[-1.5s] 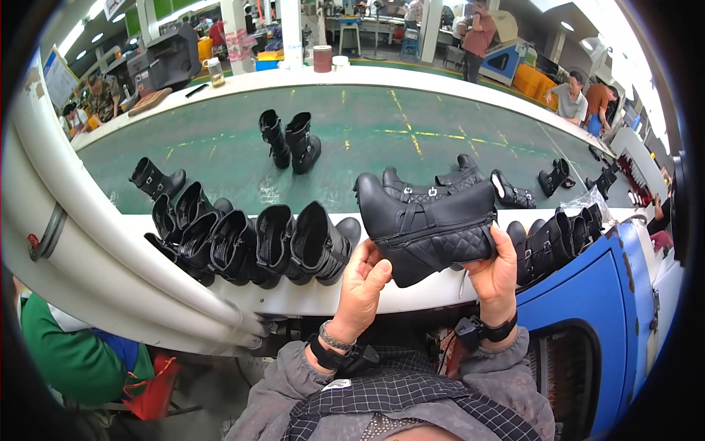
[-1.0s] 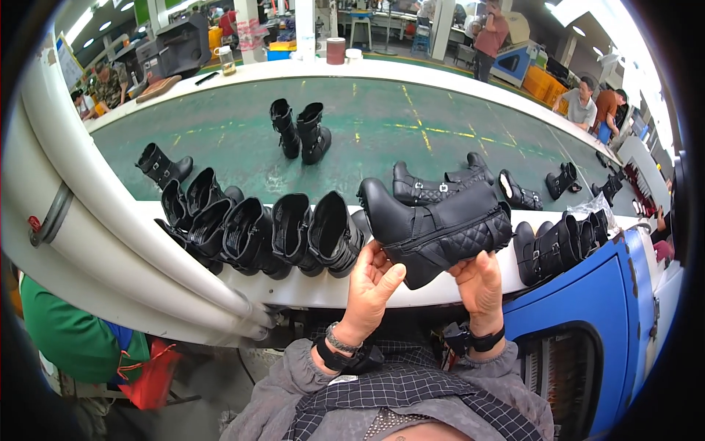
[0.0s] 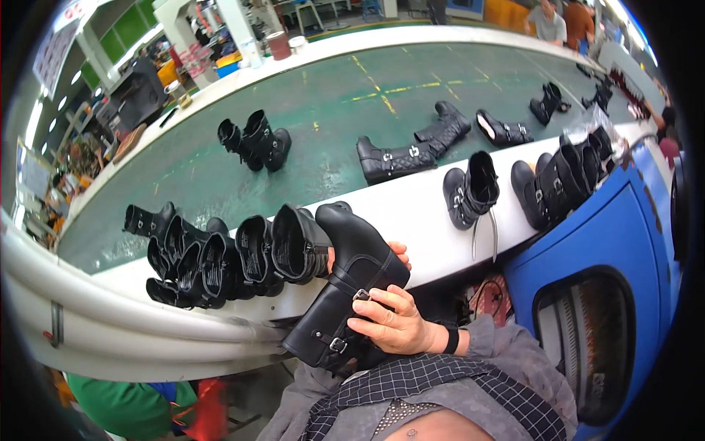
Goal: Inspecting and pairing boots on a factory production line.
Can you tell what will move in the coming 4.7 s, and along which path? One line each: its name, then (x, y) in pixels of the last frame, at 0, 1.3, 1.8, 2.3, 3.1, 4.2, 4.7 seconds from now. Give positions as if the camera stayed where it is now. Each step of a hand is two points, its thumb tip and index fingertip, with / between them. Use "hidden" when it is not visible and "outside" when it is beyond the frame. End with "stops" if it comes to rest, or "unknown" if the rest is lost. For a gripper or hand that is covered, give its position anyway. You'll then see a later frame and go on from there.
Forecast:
black buckled boot: (350, 284) (446, 234) (472, 253) (470, 254) (478, 254) (401, 213) (407, 217)
black buckled boot: (300, 243) (334, 232) (380, 262) (383, 265) (378, 269) (359, 243) (361, 203)
left hand: (369, 251)/(405, 240) (367, 242)/(353, 233) (387, 273)/(392, 261) (388, 279)/(395, 265) (391, 286)/(386, 262) (395, 265)/(376, 250) (385, 256)/(352, 229)
right hand: (372, 319)/(362, 313) (437, 251)/(439, 240) (485, 264)/(461, 256) (485, 267)/(459, 258) (490, 270)/(469, 261) (397, 279)/(404, 224) (361, 194)/(377, 180)

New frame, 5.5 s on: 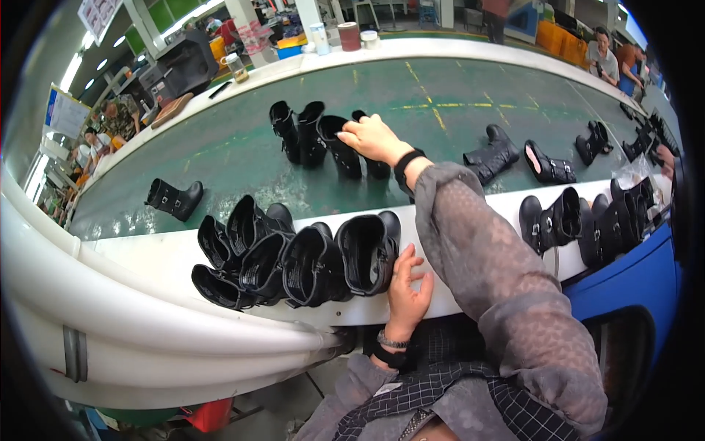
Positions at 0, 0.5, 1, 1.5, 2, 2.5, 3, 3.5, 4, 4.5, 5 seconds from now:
black buckled boot: (374, 154) (354, 147) stops
black buckled boot: (339, 146) (317, 150) stops
black buckled boot: (606, 228) (606, 228) (606, 228) (594, 224) (607, 175) (549, 263) (514, 278) (525, 280) (629, 198) (603, 207) (603, 205)
left hand: (429, 272)/(422, 259) (404, 273)/(402, 263) (404, 271)/(403, 265) (408, 276)/(408, 274) (416, 272)/(417, 268) (487, 252)/(471, 220) (488, 276)/(472, 243) (488, 276)/(469, 243) (552, 317)/(546, 230) (451, 268)/(448, 258) (457, 275)/(457, 267)
right hand: (341, 140)/(346, 135) (429, 232)/(433, 204) (605, 229)/(629, 210) (590, 262)/(598, 258) (619, 153)/(622, 158) (583, 313)/(602, 275) (517, 333)/(520, 313) (521, 331)/(530, 312) unknown

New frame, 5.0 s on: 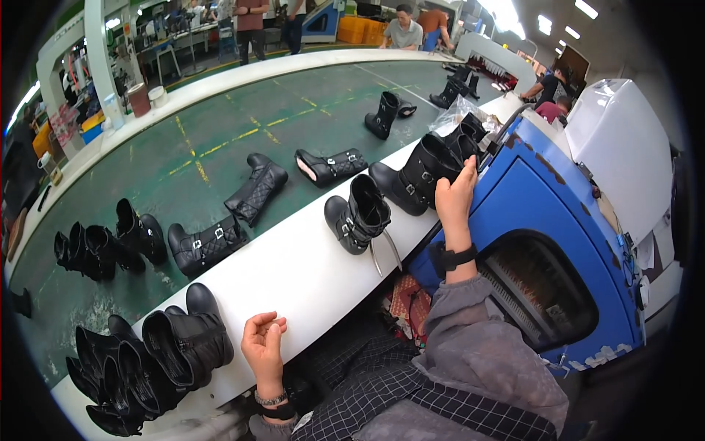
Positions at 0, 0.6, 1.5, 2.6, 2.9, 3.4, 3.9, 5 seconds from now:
black buckled boot: (187, 342) (187, 342) (187, 342) (187, 342) (187, 342) (187, 342) (198, 323) (186, 194)
black buckled boot: (143, 377) (143, 377) (143, 377) (143, 377) (143, 377) (143, 377) (155, 363) (161, 212)
black buckled boot: (413, 176) (406, 178) (433, 168) stops
black buckled boot: (206, 245) (206, 245) (206, 245) (198, 250) (233, 215) (271, 194) stops
left hand: (275, 323)/(272, 314) (278, 322)/(276, 315) (286, 317)/(282, 315) (265, 341)/(265, 339) (266, 344)/(268, 341) (260, 362)/(247, 363) (229, 367)/(195, 384) (233, 357)/(226, 360)
right hand: (451, 175)/(476, 152) (429, 199)/(438, 175) (433, 205)/(464, 176) (213, 233)/(225, 229) (257, 180)/(265, 179) (242, 231)/(244, 184) (193, 395)/(161, 384) (154, 211)/(146, 184)

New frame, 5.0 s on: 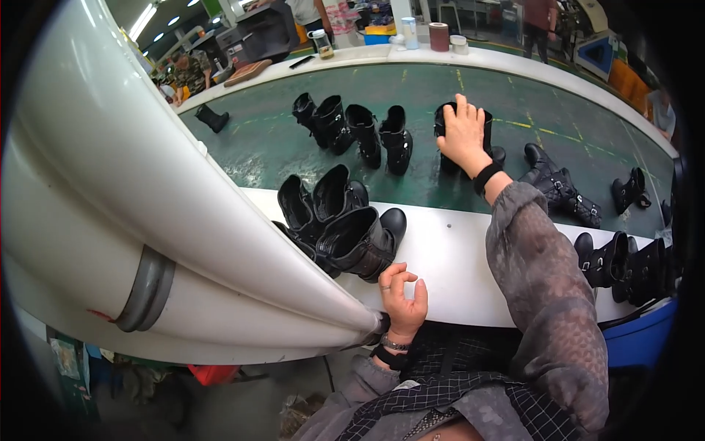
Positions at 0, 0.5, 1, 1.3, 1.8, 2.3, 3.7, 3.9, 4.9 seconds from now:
black buckled boot: (481, 141) (486, 145) (486, 145) (486, 145) (486, 145) (436, 142) stops
black buckled boot: (448, 138) (454, 136) (454, 136) (454, 136) (454, 136) (403, 138) stops
black buckled boot: (361, 240) (385, 237) (399, 258) (437, 267) (455, 265) (436, 285) (487, 247) (484, 245) (518, 221)
black buckled boot: (338, 193) (343, 190) (368, 189) (395, 216) (405, 237) (395, 253) (426, 233) (420, 238) (488, 207)
left hand: (421, 281)/(415, 278) (421, 281)/(407, 264) (419, 279)/(416, 277) (433, 294)/(388, 280) (466, 299)/(409, 264) (445, 310)/(416, 281) (445, 245)/(414, 222) (445, 247)/(426, 225) (451, 279)/(431, 254)
right hand: (443, 134)/(448, 109) (322, 261)/(321, 210) (347, 238)/(375, 218) (388, 252)/(416, 232) (495, 127)/(504, 122) (442, 136)/(450, 142) (488, 277)/(497, 239) (479, 274)/(483, 226) (490, 161)/(496, 159)

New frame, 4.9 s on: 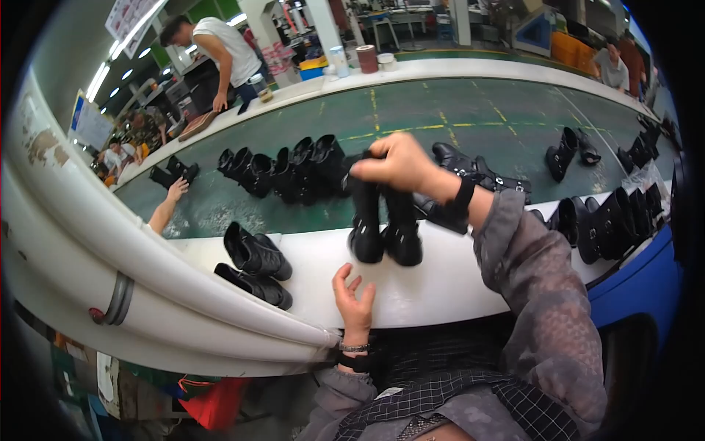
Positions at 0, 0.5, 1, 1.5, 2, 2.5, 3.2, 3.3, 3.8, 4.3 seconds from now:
black buckled boot: (401, 220) (409, 157) (404, 157) (431, 163) (431, 163) (431, 163) (431, 163) (431, 163) (405, 163) (394, 160)
black buckled boot: (366, 215) (379, 145) stops
black buckled boot: (257, 252) (257, 252) (257, 252) (252, 242) (279, 229) (428, 220) (500, 247) (500, 247) (503, 244) (508, 240)
black buckled boot: (256, 287) (256, 287) (256, 287) (248, 286) (266, 261) (404, 232) (481, 273) (480, 273) (495, 276) (506, 271)
black buckled boot: (446, 198) (446, 198) (446, 198) (446, 198) (446, 198) (446, 198) (446, 198) (446, 198) (446, 198) (490, 167)
black quilted buckled boot: (452, 160) (452, 160) (452, 160) (452, 160) (452, 160) (452, 160) (452, 160) (452, 160) (452, 160) (475, 150)
black buckled boot with pale sole: (503, 181) (503, 181) (503, 181) (503, 181) (503, 181) (503, 181) (503, 181) (503, 181) (503, 181) (518, 175)
left hand: (370, 285)/(349, 266) (381, 281)/(374, 273) (377, 281)/(374, 275) (381, 284)/(373, 272) (375, 280)/(371, 275) (382, 280)/(384, 279) (437, 238)/(435, 227) (456, 219)/(449, 209) (442, 207)/(415, 168) (473, 190)/(459, 161)
right hand: (357, 175)/(373, 171) (385, 128)/(398, 125) (394, 135)/(395, 114) (277, 295)/(234, 266) (256, 261)/(275, 248) (416, 229)/(439, 226) (489, 307)/(506, 289) (490, 309)/(505, 291) (512, 304)/(521, 286) (534, 293)/(534, 277)

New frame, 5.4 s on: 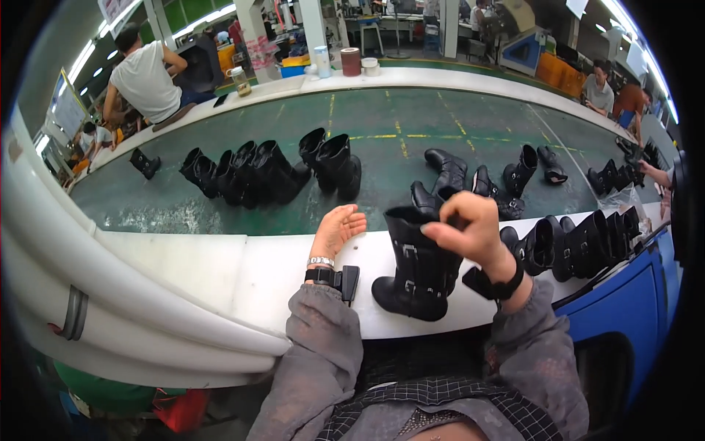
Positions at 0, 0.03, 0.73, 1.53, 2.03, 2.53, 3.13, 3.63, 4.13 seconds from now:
black buckled boot: (443, 248) (439, 246) (396, 157) (379, 156) stops
black buckled boot: (412, 268) (409, 267) (371, 152) (356, 141) stops
black buckled boot: (428, 200) (428, 200) (428, 200) (442, 203) (445, 190) (385, 297) (389, 289) (295, 310) (293, 312)
black quilted buckled boot: (447, 171) (447, 171) (447, 171) (447, 171) (447, 171) (447, 171) (447, 171) (447, 171) (434, 177)
black buckled boot: (530, 247) (530, 247) (530, 247) (530, 247) (530, 247) (530, 247) (469, 264) (333, 292) (336, 294)
left hand: (349, 208)/(354, 208) (348, 207)/(353, 207) (342, 203)/(346, 205) (353, 210)/(353, 207) (414, 248)/(400, 201) (404, 316)/(373, 267) (393, 299)/(378, 280) (339, 322)/(299, 300) (351, 322)/(304, 301)
right hand: (424, 234)/(444, 226) (418, 225)/(439, 220) (368, 149)/(381, 150) (443, 206)/(454, 201) (415, 221)/(424, 220) (544, 288)/(588, 273) (455, 288)/(481, 262) (373, 328)/(352, 276) (436, 205)/(443, 207)

